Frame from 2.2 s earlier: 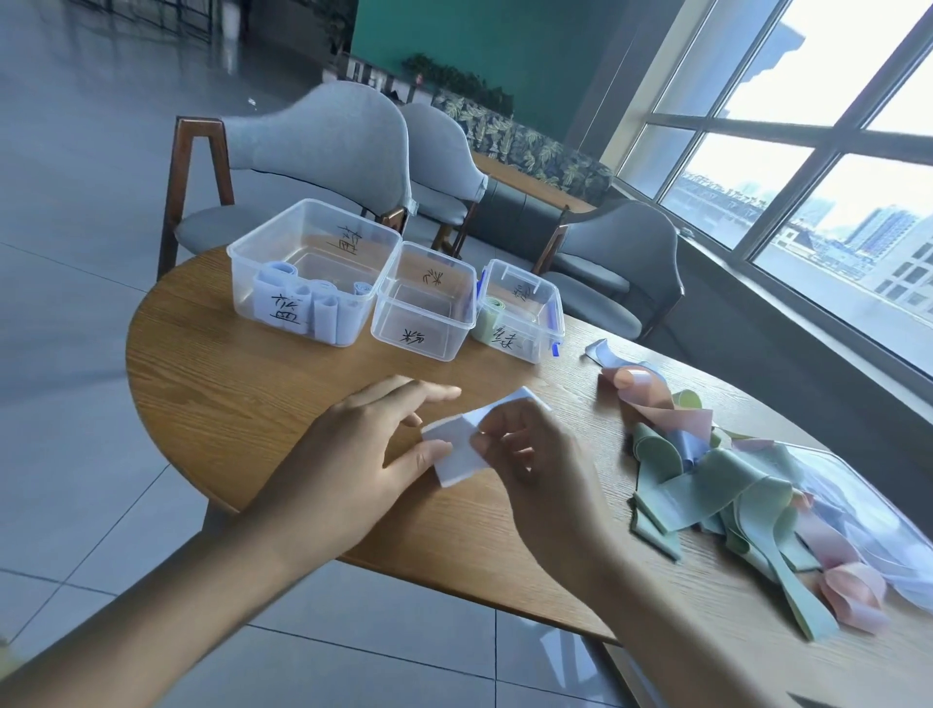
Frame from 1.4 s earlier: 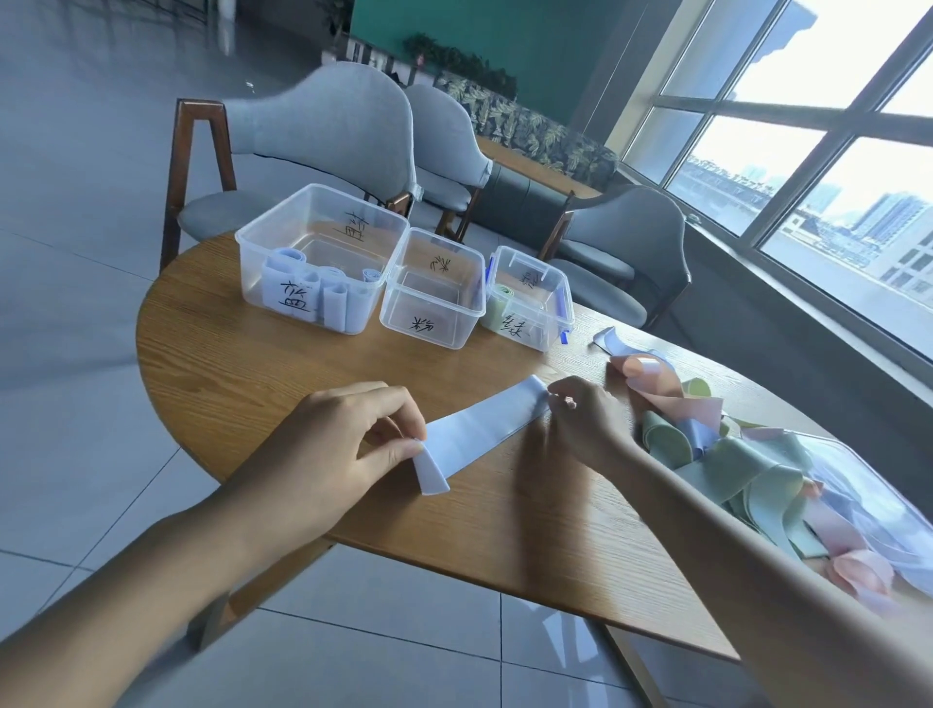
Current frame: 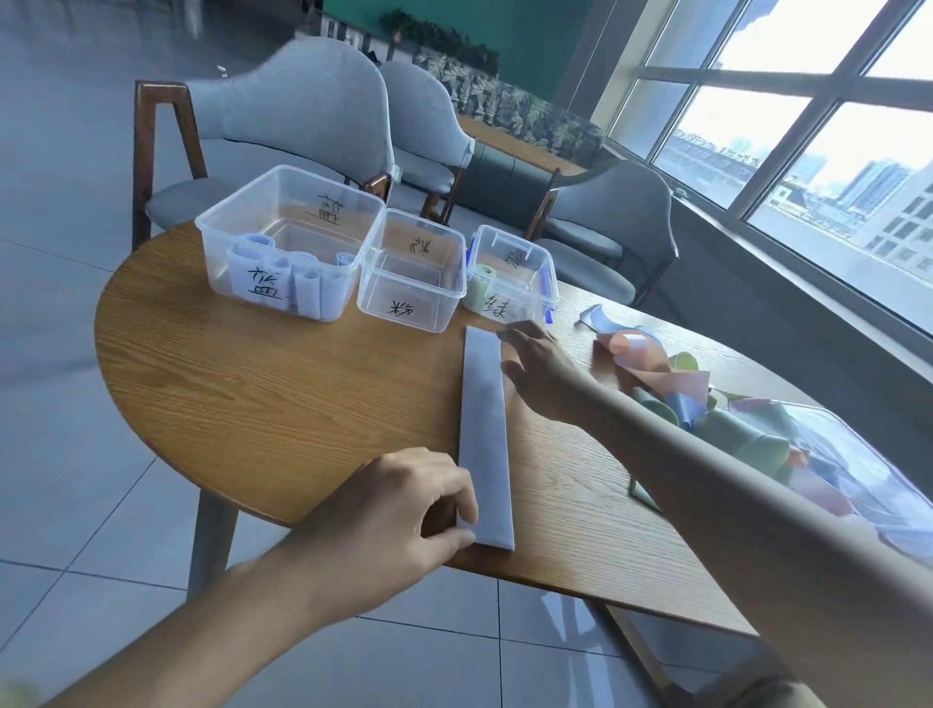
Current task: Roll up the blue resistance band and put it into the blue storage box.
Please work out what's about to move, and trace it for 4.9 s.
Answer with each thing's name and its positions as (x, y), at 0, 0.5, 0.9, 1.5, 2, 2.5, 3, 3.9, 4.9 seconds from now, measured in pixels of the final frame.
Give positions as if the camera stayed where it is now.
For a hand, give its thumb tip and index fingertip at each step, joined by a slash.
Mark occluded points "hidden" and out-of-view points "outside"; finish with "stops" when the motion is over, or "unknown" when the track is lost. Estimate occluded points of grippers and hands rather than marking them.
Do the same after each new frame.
blue resistance band: (484, 435) (484, 435) (486, 438) (486, 434) (486, 431) (489, 433) (490, 431) (494, 421) (492, 411)
left hand: (478, 533)/(468, 530) (475, 541)/(465, 539) (471, 541)/(463, 546) (479, 523)/(461, 531) (467, 515)/(464, 516) (461, 525)/(460, 534) (473, 518)/(461, 521) (472, 499)/(468, 502) (471, 491)/(456, 439)
right hand: (507, 361)/(502, 336) (507, 467)/(501, 458) (499, 550)/(503, 552) (511, 531)/(504, 549) (504, 518)/(503, 516) (513, 520)/(519, 533) (507, 519)/(505, 527) (508, 472)/(504, 474) (497, 490)/(499, 464)

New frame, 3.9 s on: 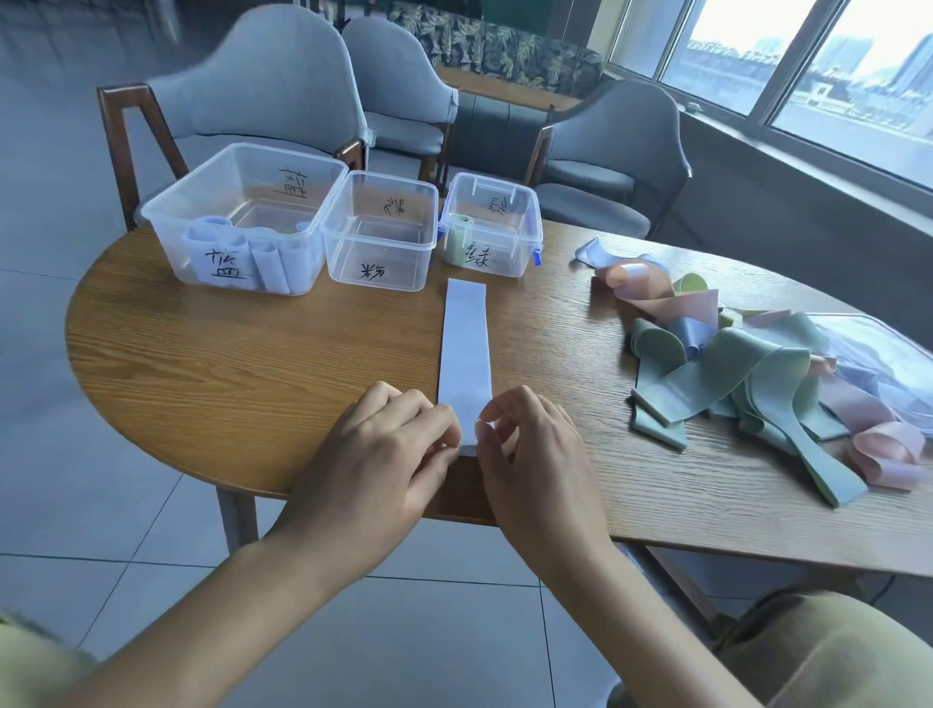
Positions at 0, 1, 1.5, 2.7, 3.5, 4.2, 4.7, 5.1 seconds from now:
blue resistance band: (465, 368) (464, 359) (465, 350) (463, 330) (468, 356) (469, 383) (469, 377) (470, 374)
left hand: (451, 449)/(445, 452) (449, 442)/(435, 393) (427, 438)/(416, 392) (426, 437)/(417, 395) (427, 436)/(418, 393) (430, 436)/(418, 392) (435, 420)/(433, 375) (450, 420)/(449, 366)
right hand: (487, 418)/(484, 421) (477, 437)/(480, 412) (476, 421)/(478, 395) (478, 374)/(472, 358) (488, 399)/(476, 384) (489, 423)/(488, 424) (490, 424)/(483, 394) (493, 416)/(486, 377)

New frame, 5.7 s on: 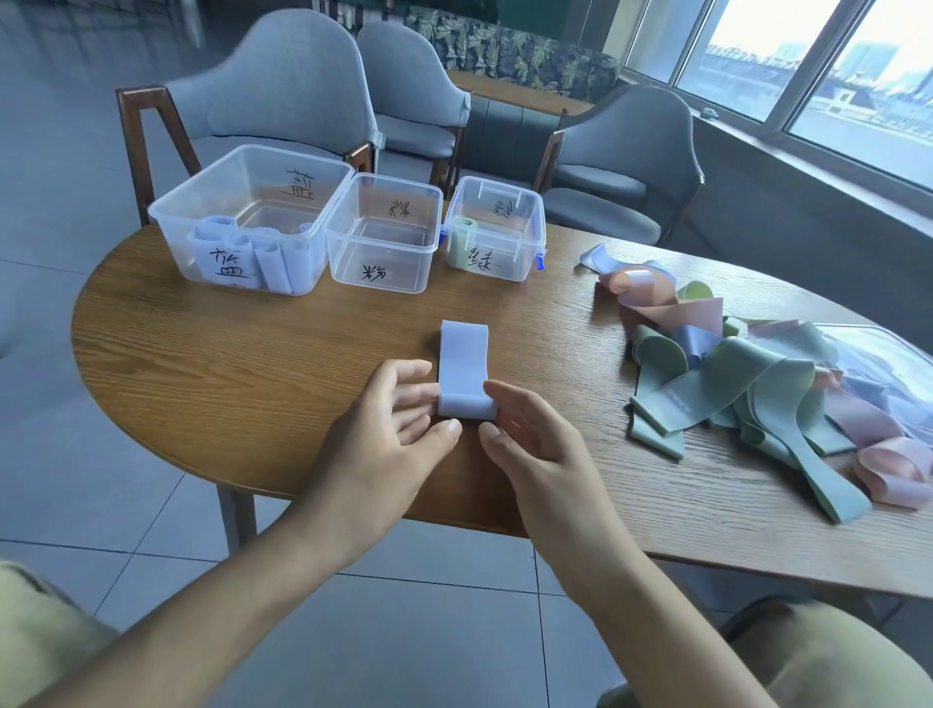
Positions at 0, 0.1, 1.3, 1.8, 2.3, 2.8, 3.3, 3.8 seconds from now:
blue resistance band: (464, 377) (464, 378) (462, 367) (460, 357) (459, 352) (459, 394) (460, 407) (461, 401)
left hand: (454, 425)/(437, 369) (454, 426)/(437, 368) (415, 426)/(410, 400) (415, 421)/(412, 394) (414, 422)/(413, 392) (417, 419)/(413, 389) (417, 422)/(415, 393) (440, 417)/(447, 392)
right hand: (487, 432)/(479, 389) (490, 432)/(484, 388) (481, 406)/(473, 382) (481, 383)/(473, 364) (481, 375)/(472, 354) (497, 409)/(473, 387) (503, 427)/(477, 403) (486, 415)/(476, 395)

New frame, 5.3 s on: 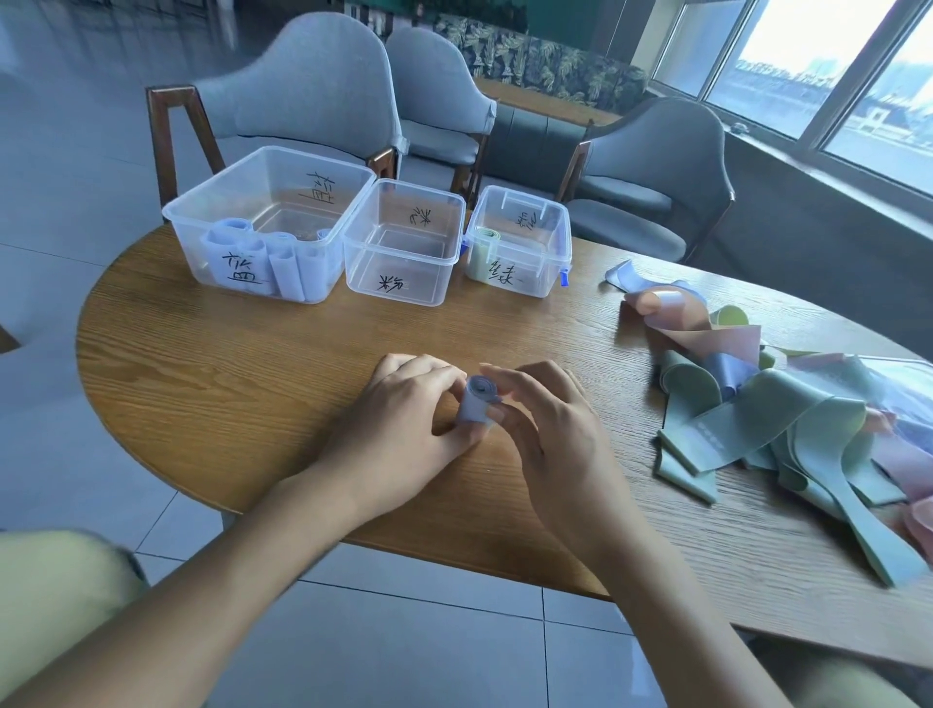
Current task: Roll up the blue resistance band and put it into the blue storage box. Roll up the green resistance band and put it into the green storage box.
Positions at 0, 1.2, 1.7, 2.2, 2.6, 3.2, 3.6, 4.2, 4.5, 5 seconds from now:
blue resistance band: (477, 400) (422, 302) (320, 192) (295, 200) (296, 217) (297, 231) stops
left hand: (486, 424)/(472, 396) (371, 392)/(359, 343) (370, 397)/(359, 354) (368, 393)/(355, 347) (365, 390)/(352, 345) (362, 387)/(350, 343) (363, 387)/(351, 343) (366, 389)/(355, 346) (372, 397)/(361, 356) (372, 400)/(362, 360)
right hand: (494, 403)/(484, 371) (452, 319)/(446, 297) (356, 205)/(347, 178) (328, 203)/(318, 181) (319, 221)/(312, 200) (308, 234)/(302, 223) (313, 226)/(300, 223) (330, 194)/(316, 201) (410, 200)/(407, 207) (590, 293)/(587, 290)

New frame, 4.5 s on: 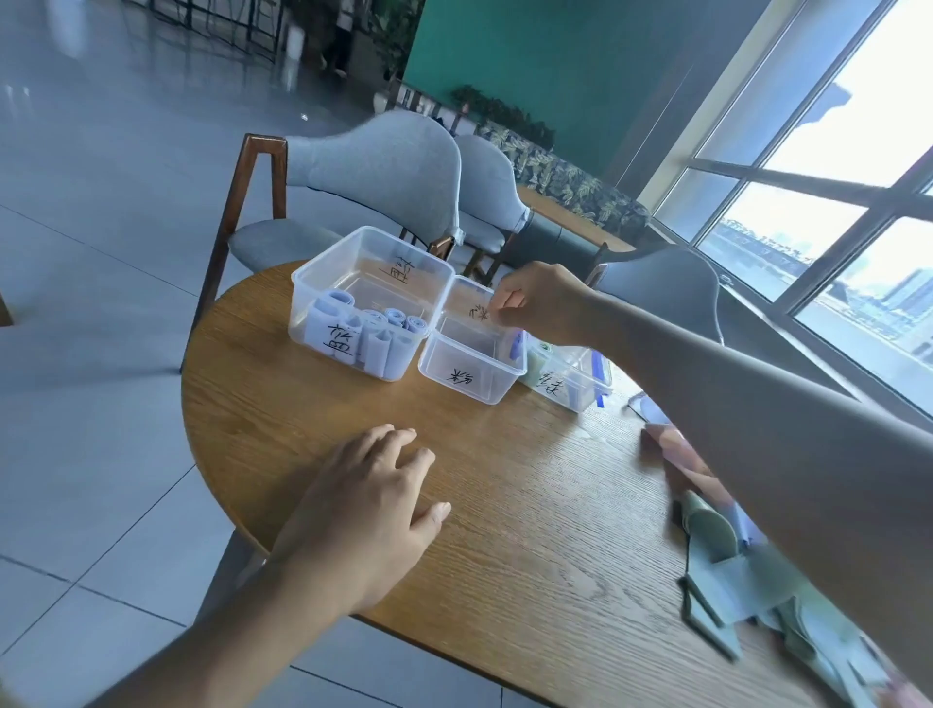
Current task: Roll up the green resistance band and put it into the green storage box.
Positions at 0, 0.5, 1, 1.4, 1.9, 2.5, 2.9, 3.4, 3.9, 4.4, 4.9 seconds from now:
green resistance band: (707, 528) (707, 528) (704, 544) (704, 538) (697, 525) (639, 497) (599, 501) (568, 531) (548, 517) (574, 522) (587, 510)
left hand: (451, 496)/(436, 448) (451, 499)/(437, 453) (450, 498)/(438, 447) (450, 499)/(437, 451) (453, 497)/(440, 448) (541, 524)/(520, 435) (561, 513)/(537, 417) (501, 473)/(485, 481) (476, 459)/(477, 458) (478, 487)/(462, 492) (549, 590)/(519, 578)
right hand: (501, 314)/(495, 318) (637, 428)/(637, 426) (696, 528)/(697, 529) (687, 495)/(680, 493) (698, 462)/(700, 468) (619, 429)/(620, 436) (590, 456)/(594, 463) (616, 517)/(621, 509) (620, 554)/(639, 550) (693, 459)/(679, 443) (654, 402)/(628, 378)

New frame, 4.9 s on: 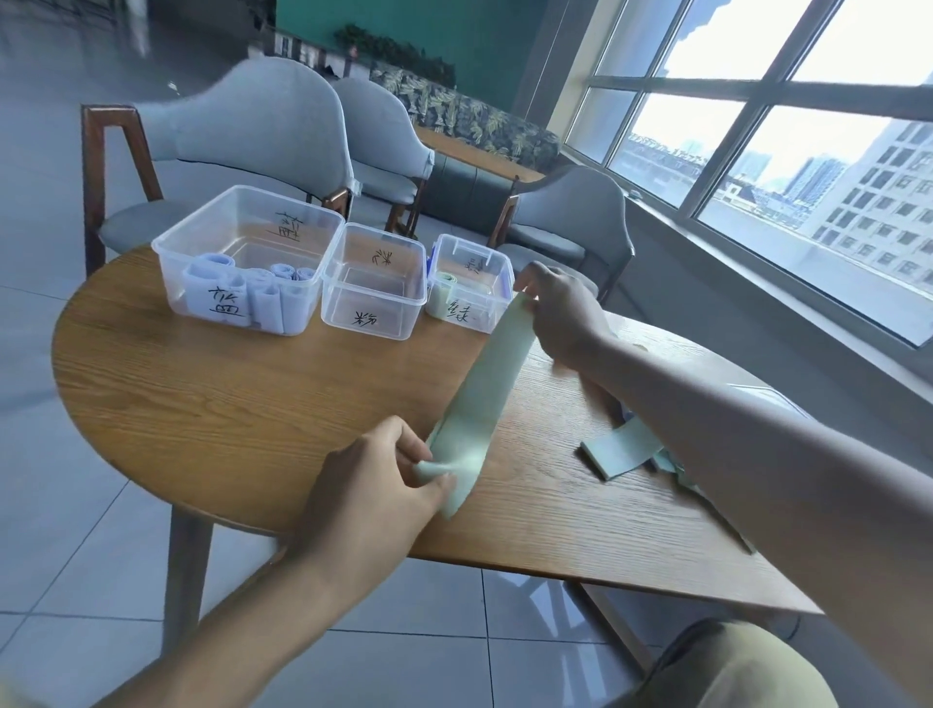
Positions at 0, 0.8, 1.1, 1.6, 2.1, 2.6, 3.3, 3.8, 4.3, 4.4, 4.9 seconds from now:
green resistance band: (480, 401) (453, 433) (468, 437) (473, 442) (479, 442) (476, 440) (479, 434) (479, 432) (477, 425) stops
left hand: (454, 473)/(425, 469) (447, 512)/(419, 485) (469, 536)/(454, 506) (470, 537)/(462, 533) (476, 541)/(466, 539) (479, 527)/(460, 526) (466, 517)/(465, 513) (477, 513)/(467, 513) (473, 490)/(473, 490) (471, 489)/(471, 487) (460, 496)/(463, 490)
right hand: (544, 304)/(519, 287) (521, 342)/(497, 324) (514, 396)/(504, 384) (501, 502)/(502, 500) (500, 538)/(505, 539) (497, 527)/(500, 535) (505, 513)/(507, 512) (499, 516)/(499, 522) (494, 492)/(490, 488) (492, 487)/(488, 479) (493, 465)/(497, 466)

